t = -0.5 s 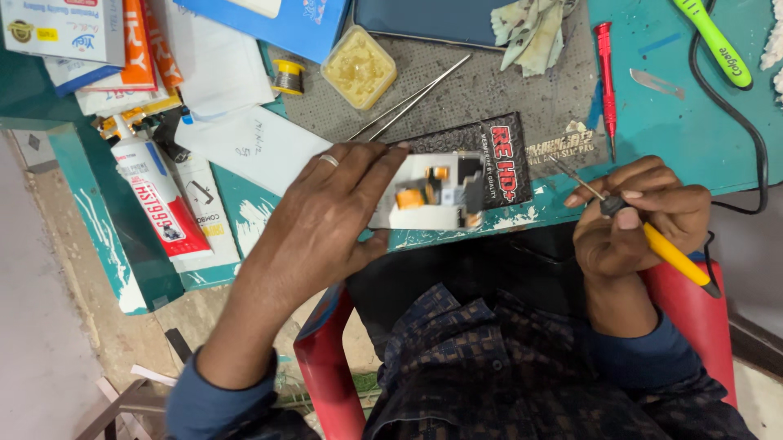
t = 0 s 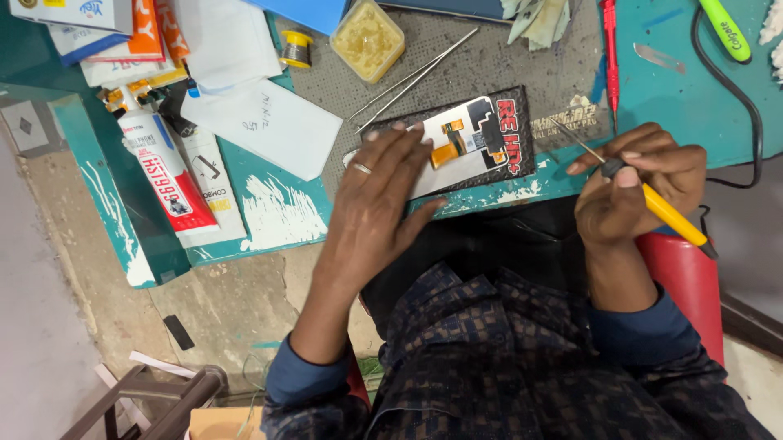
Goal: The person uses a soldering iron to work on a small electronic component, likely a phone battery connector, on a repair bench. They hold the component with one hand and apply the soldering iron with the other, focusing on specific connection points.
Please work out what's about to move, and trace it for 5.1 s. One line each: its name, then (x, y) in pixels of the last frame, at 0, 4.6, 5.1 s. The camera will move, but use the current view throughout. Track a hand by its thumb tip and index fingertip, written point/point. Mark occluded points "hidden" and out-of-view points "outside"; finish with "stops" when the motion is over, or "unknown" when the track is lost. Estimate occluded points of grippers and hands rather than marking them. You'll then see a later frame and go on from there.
yellow-handled soldering iron: (645, 196) (658, 207) (667, 188)
phone display panel with orange flex cable: (426, 153) (421, 132) (427, 157)
left hand: (439, 202)/(426, 141) (288, 10)/(266, 2) (459, 208)/(444, 165)
right hand: (631, 169)/(644, 158) (645, 189)/(662, 176) (649, 162)/(667, 154)

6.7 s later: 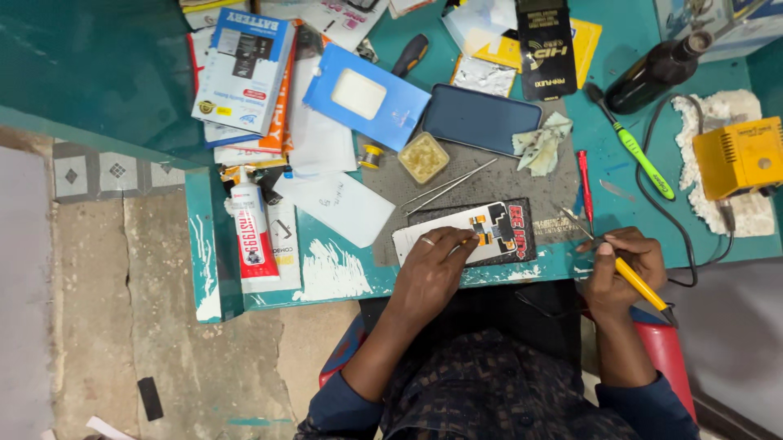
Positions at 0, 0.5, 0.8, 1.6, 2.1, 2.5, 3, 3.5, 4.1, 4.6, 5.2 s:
yellow-handled soldering iron: (618, 263) (637, 256) (629, 264) (555, 319) (547, 318) (544, 320) (544, 323) (543, 326) (541, 332) (570, 338) (543, 338)
phone display panel with orange flex cable: (454, 236) (461, 235) (456, 238) (448, 247) stops
left hand: (460, 260)/(474, 237) (476, 257)/(483, 235) (487, 266)/(478, 237) (476, 287)/(479, 257) (469, 291)/(477, 255) (468, 295)/(477, 255) (467, 293)/(477, 254) (467, 292)/(476, 255) (466, 291)/(476, 254) (461, 291)/(477, 253) (456, 295)/(473, 256)
right hand: (606, 234)/(615, 233) (627, 221)/(635, 227) (615, 231)/(624, 235) (531, 296)/(548, 299) (520, 295)/(538, 296) (517, 298)/(535, 295) (515, 299)/(534, 299) (514, 305)/(536, 305) (513, 311)/(537, 311) (540, 316)/(558, 316) (521, 316)/(535, 311)

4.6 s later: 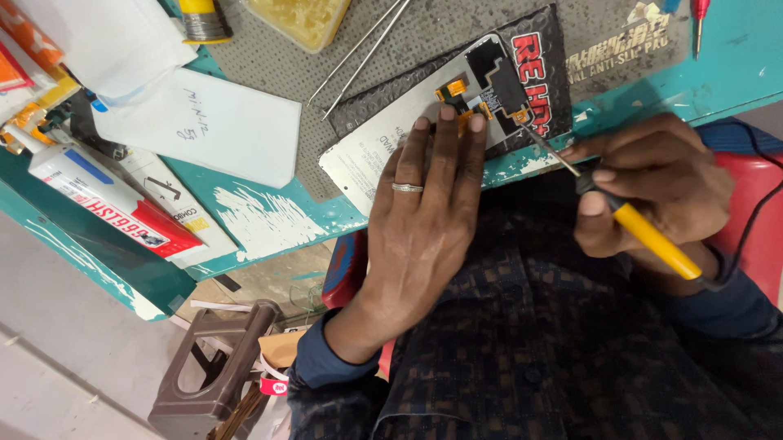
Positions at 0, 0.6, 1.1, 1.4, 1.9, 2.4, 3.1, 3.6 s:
yellow-handled soldering iron: (621, 211) (581, 215) (559, 218) (557, 219) (543, 222) (543, 230) (544, 235) (573, 223)
right hand: (577, 187)/(606, 179) (547, 187)/(569, 179) (529, 189)/(545, 178) (530, 192)/(545, 181) (519, 189)/(535, 178) (521, 198)/(537, 190) (523, 203)/(540, 197) (539, 190)/(564, 183)

